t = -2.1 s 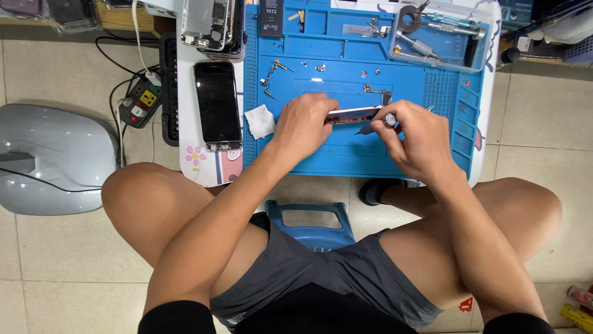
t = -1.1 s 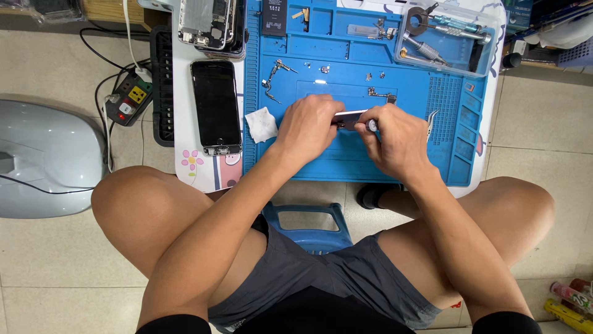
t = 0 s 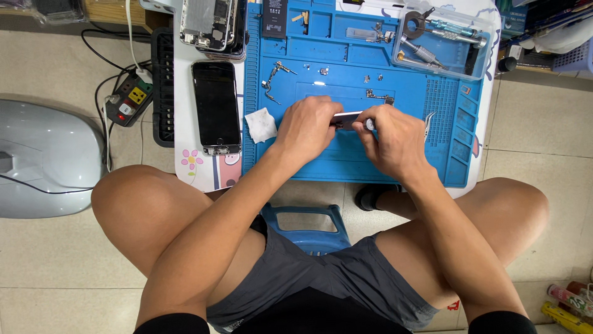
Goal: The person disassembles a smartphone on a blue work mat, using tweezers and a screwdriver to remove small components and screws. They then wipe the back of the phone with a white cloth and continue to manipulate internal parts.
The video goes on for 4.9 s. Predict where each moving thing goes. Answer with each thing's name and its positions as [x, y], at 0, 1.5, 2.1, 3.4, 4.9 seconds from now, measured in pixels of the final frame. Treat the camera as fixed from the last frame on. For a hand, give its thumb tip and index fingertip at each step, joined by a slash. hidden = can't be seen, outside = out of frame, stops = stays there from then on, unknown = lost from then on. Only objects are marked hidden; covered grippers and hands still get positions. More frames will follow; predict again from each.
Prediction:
silver precision screwdriver: [368, 124] hidden hidden hidden [358, 111]
left hand: [328, 126]/[333, 122] [329, 124]/[331, 119] [326, 121]/[322, 123] [320, 123]/[321, 124] [327, 123]/[337, 114]
right hand: [358, 121]/[360, 119] [346, 109]/[349, 107] [347, 105]/[348, 103] [343, 107]/[345, 105] [353, 107]/[354, 109]

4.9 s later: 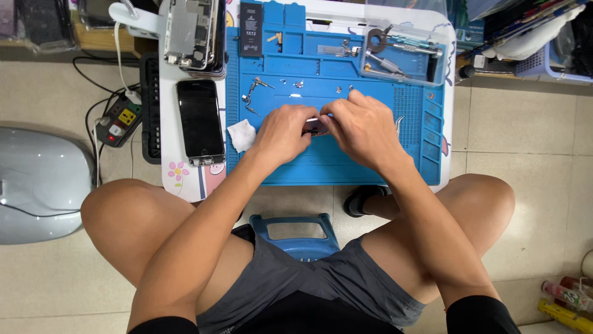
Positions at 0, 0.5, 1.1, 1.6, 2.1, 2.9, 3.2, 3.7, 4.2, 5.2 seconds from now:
silver precision screwdriver: [329, 117] [463, 104] [439, 110] [441, 87] [458, 89] [435, 124] stops
curved metal tweezers: [398, 132] [398, 132] [398, 132] [398, 132] [398, 132] [398, 132] [398, 132] [404, 144] [407, 147] [336, 150]
right hand: [325, 114]/[327, 115] [462, 115]/[470, 113] [438, 121]/[450, 110] [433, 91]/[430, 83] [448, 87]/[459, 74] [434, 127]/[440, 119] [426, 124]/[428, 126] [403, 141]/[399, 139] [379, 150]/[380, 143] [322, 140]/[318, 138]

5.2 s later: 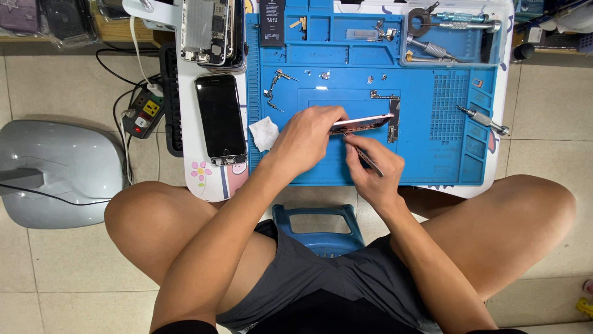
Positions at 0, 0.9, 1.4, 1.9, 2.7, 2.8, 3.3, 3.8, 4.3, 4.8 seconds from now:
curved metal tweezers: [365, 157] [366, 158] [370, 151] [405, 158] [455, 73] [434, 64] [409, 56] [406, 56] [405, 55] [428, 84]
left hand: [323, 130]/[343, 123] [323, 130]/[346, 120] [322, 129]/[347, 118] [334, 129]/[342, 127] [368, 129]/[356, 120] [353, 112]/[352, 124] [351, 114]/[335, 123] [352, 114]/[355, 111] [353, 114]/[357, 107] [354, 117]/[351, 107]
right hand: [348, 142]/[344, 139] [348, 142]/[344, 140] [351, 137]/[344, 137] [386, 143]/[380, 140] [434, 70]/[439, 64] [415, 65]/[421, 59] [399, 51]/[399, 50] [397, 51]/[396, 51] [396, 52]/[394, 52] [411, 80]/[407, 80]

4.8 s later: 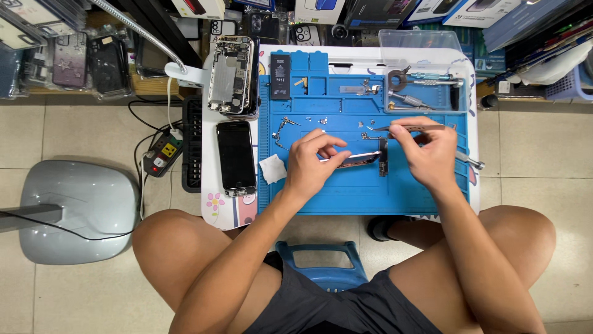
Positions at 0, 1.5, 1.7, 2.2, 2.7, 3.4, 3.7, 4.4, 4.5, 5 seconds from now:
curved metal tweezers: [408, 128] [416, 148] [394, 161] [390, 158] [387, 155] [386, 149] [388, 148] [390, 144] [391, 144] [395, 146]
right hand: [393, 124]/[390, 125] [400, 146]/[401, 140] [380, 158]/[377, 156] [374, 155]/[370, 155] [370, 151]/[370, 153] [371, 149]/[368, 152] [372, 148]/[367, 149] [375, 145]/[369, 148] [374, 144]/[368, 147] [379, 147]/[373, 150]

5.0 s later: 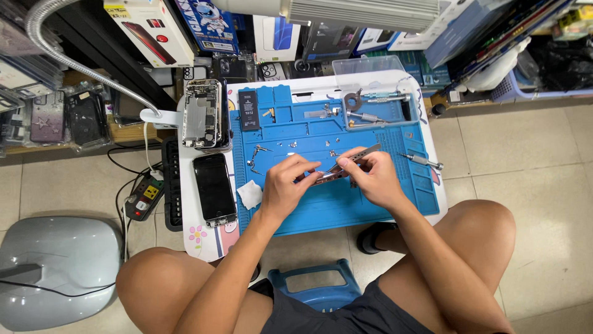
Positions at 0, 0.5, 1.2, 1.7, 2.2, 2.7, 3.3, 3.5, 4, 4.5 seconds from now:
curved metal tweezers: [356, 158] [372, 201] [337, 200] stops
left hand: [317, 170]/[321, 165] [322, 184]/[318, 173] [300, 185]/[311, 178] stops
right hand: [342, 160]/[337, 163] [355, 190]/[352, 188] [322, 193]/[320, 192] [319, 191]/[317, 190] stops

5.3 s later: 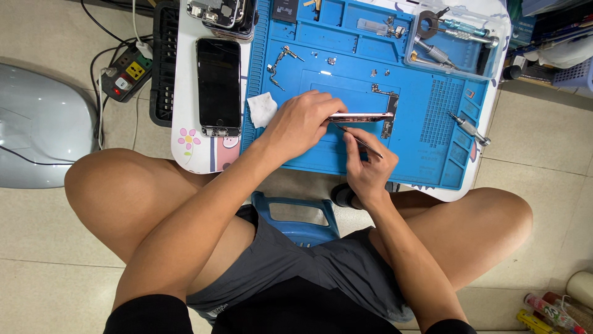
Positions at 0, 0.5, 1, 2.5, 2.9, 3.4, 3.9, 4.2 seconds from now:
silver precision screwdriver: [470, 128] [470, 128] [470, 128] [470, 128] [471, 126] [456, 153] [370, 123] [361, 121]
curved metal tweezers: [361, 143] [362, 143] [361, 142] [431, 144] [429, 144] [429, 144] hidden hidden
right hand: [348, 133]/[347, 128] [348, 133]/[347, 129] [349, 132]/[346, 128] [419, 152]/[425, 136] [483, 143]/[487, 129] [487, 148]/[485, 142] [368, 120]/[366, 116] [358, 120]/[362, 118]

